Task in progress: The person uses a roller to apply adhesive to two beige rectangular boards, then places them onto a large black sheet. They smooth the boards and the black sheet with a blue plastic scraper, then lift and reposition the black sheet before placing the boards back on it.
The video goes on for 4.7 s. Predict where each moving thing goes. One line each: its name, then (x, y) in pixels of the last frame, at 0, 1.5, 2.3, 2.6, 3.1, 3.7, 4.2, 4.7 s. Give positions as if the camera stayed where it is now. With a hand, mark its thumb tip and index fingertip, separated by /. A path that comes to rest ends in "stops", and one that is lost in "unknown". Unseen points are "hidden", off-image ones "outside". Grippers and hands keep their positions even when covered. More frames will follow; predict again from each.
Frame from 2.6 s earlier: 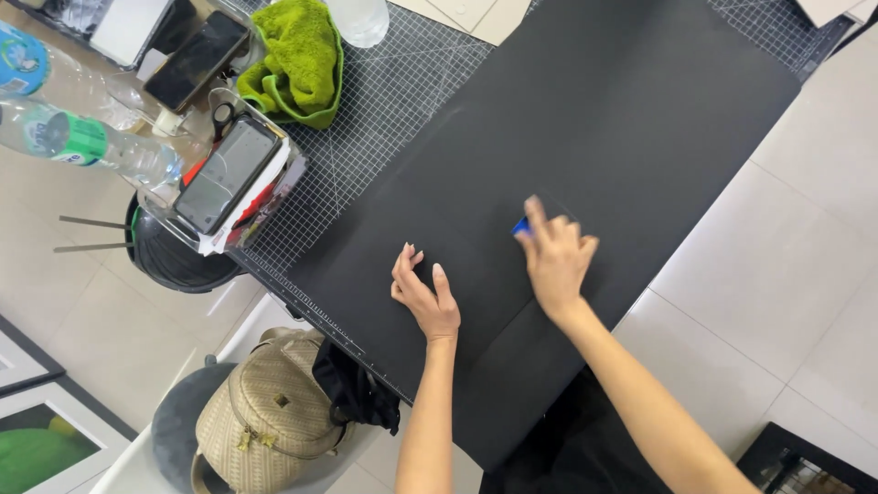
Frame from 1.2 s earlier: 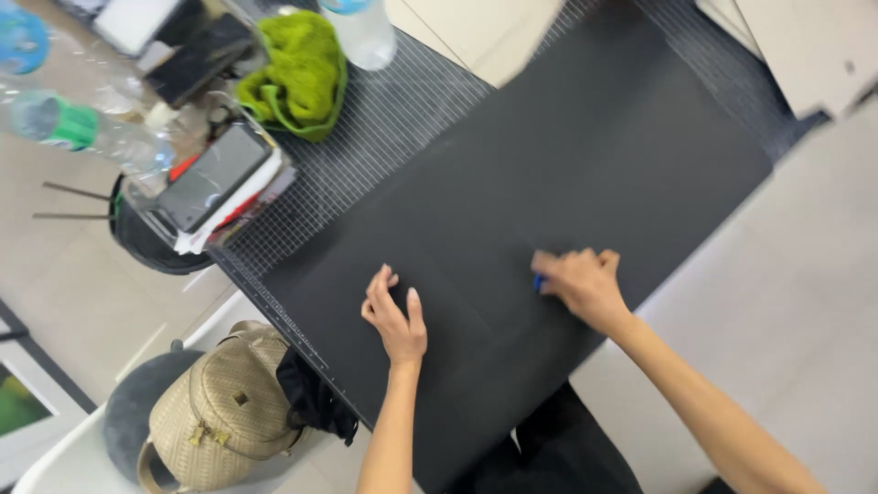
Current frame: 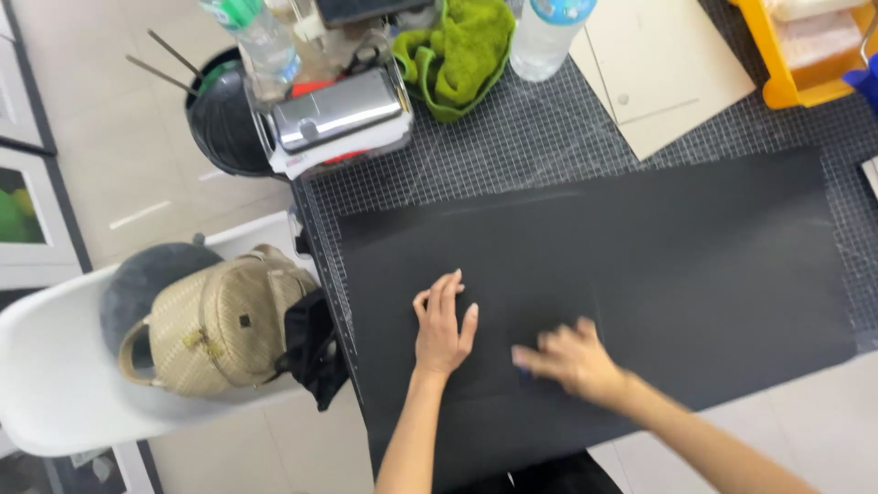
blue plastic scraper: (527, 365) (517, 383) (497, 225) (514, 182) (543, 261) (527, 347) (727, 333) outside
large black sheet with glued-on boards: (590, 302) (590, 302) (590, 302) (590, 302) (590, 302) (590, 302) (590, 302) (614, 328)
left hand: (473, 306)/(461, 274) (471, 305)/(460, 272) (466, 305)/(455, 274) (465, 304)/(454, 272) (457, 305)/(448, 273) (462, 299)/(455, 269) (412, 297)/(393, 275) (388, 419)/(364, 409)
right hand: (537, 350)/(515, 341) (523, 361)/(505, 352) (502, 227)/(506, 198) (508, 191)/(523, 163) (538, 268)/(563, 244) (519, 353)/(550, 337) (720, 337)/(753, 329) (844, 263)/outside

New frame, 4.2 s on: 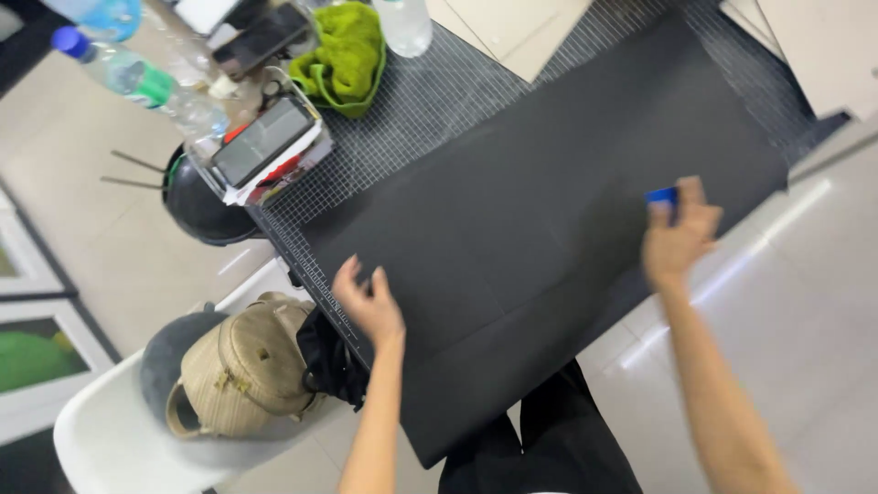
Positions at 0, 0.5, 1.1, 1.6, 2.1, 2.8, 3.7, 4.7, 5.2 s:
blue plastic scraper: (663, 199) (788, 66) hidden hidden hidden (405, 348) (438, 387) (329, 320) (368, 350)
large black sheet with glued-on boards: (542, 226) (554, 230) (572, 233) (570, 229) (557, 225) stops
left hand: (378, 273)/(353, 259) (395, 383)/(378, 389) (448, 436)/(406, 459) (453, 423)/(425, 407) (427, 373)/(387, 387) (419, 375)/(379, 389) (413, 455)/(376, 446) (433, 454)/(385, 463) (434, 448)/(387, 456)
right hand: (659, 205)/(681, 185) (737, 97)/(757, 55) (602, 269)/(604, 249) unknown

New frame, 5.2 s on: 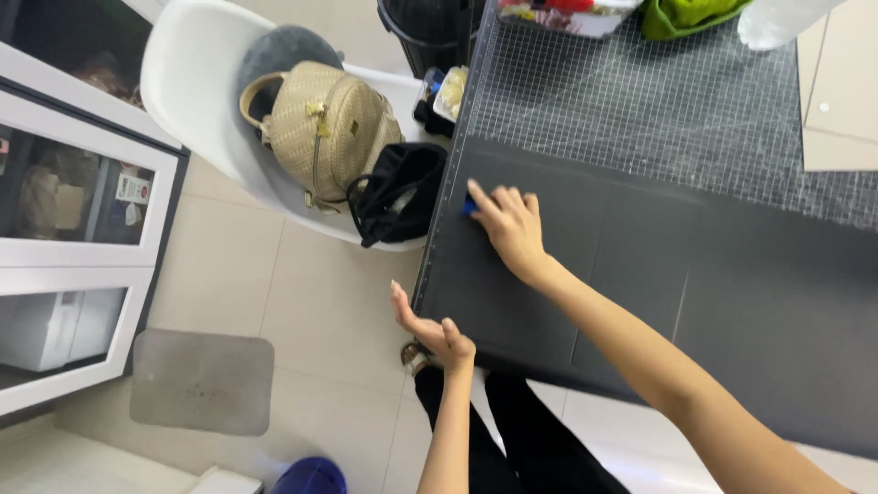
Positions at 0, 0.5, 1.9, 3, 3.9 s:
blue plastic scraper: (471, 204) (473, 198) (643, 210) (725, 178) outside
left hand: (444, 322)/(397, 289) (443, 325)/(400, 291) (460, 289)/(442, 269) (464, 278)/(445, 262) (430, 324)/(384, 305)
right hand: (481, 203)/(477, 170) (484, 199)/(480, 166) (625, 226)/(629, 202) (699, 192)/(721, 163) (685, 357)/(710, 346)

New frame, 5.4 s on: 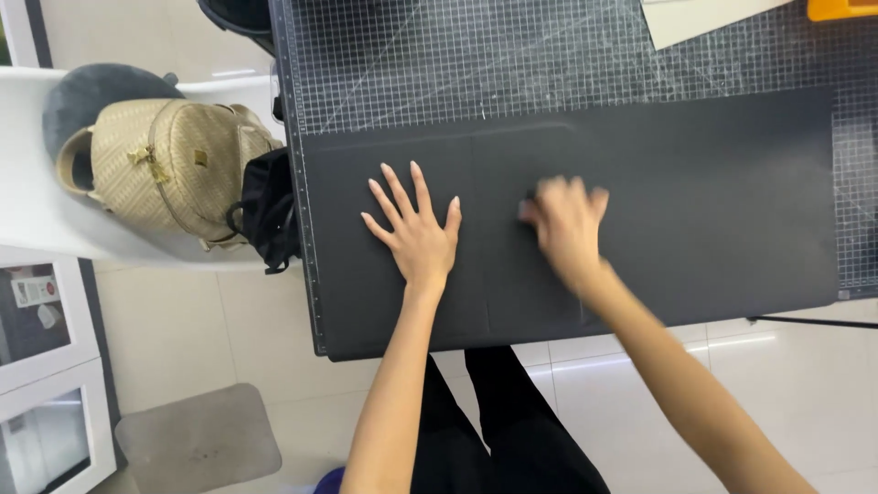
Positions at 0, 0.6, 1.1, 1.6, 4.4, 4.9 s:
blue plastic scraper: (528, 209) (532, 209) (588, 250) outside stops
large black sheet with glued-on boards: (569, 222) (569, 222) (569, 222) (569, 222) outside (540, 210)
left hand: (456, 200)/(414, 165) (454, 202)/(414, 166) (457, 199)/(416, 163) (538, 246)/(516, 205) outside (482, 65)/(441, 52)
right hand: (525, 202)/(540, 193) (524, 202)/(541, 193) (605, 251)/(616, 245) (666, 213)/(672, 177) outside (836, 202)/(850, 199)

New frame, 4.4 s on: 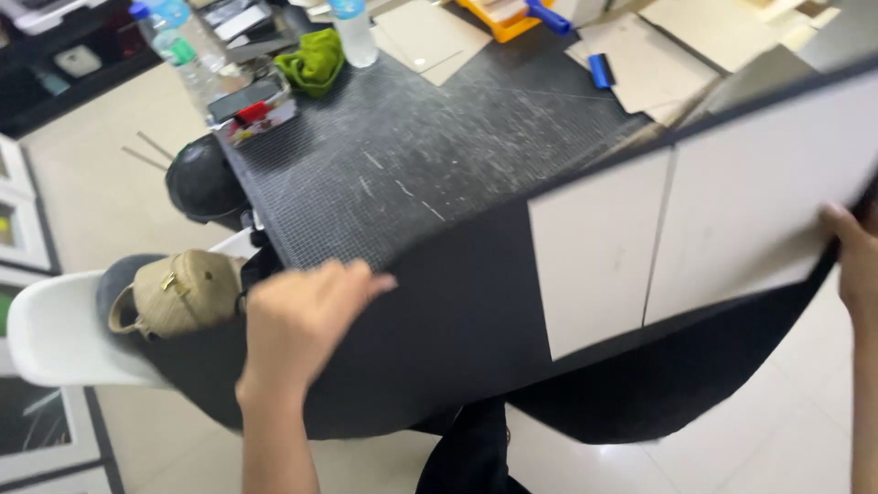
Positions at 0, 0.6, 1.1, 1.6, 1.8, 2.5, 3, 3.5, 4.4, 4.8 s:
large black sheet with glued-on boards: (528, 295) (442, 198) (569, 229) (589, 224) (474, 232) (453, 204) (447, 186) stops
wide beige board: (453, 44) (453, 44) (453, 44) (453, 44) (453, 44) (453, 44) (456, 39) outside (502, 100) (502, 105)
narrow beige board: (418, 34) (418, 34) (418, 34) (418, 34) (418, 34) (418, 34) (418, 34) (407, 4) (413, 38) (413, 38)
left hand: (393, 275)/(346, 300) (346, 124)/(323, 127) unknown
right hand: (828, 208)/(855, 171) (587, 105)/(597, 102) (709, 112)/(688, 122) (744, 98)/(735, 100) (639, 89)/(639, 80) (574, 90)/(555, 75) (461, 61)/(478, 29) outside (544, 158)/(516, 142) (530, 161)/(514, 150)

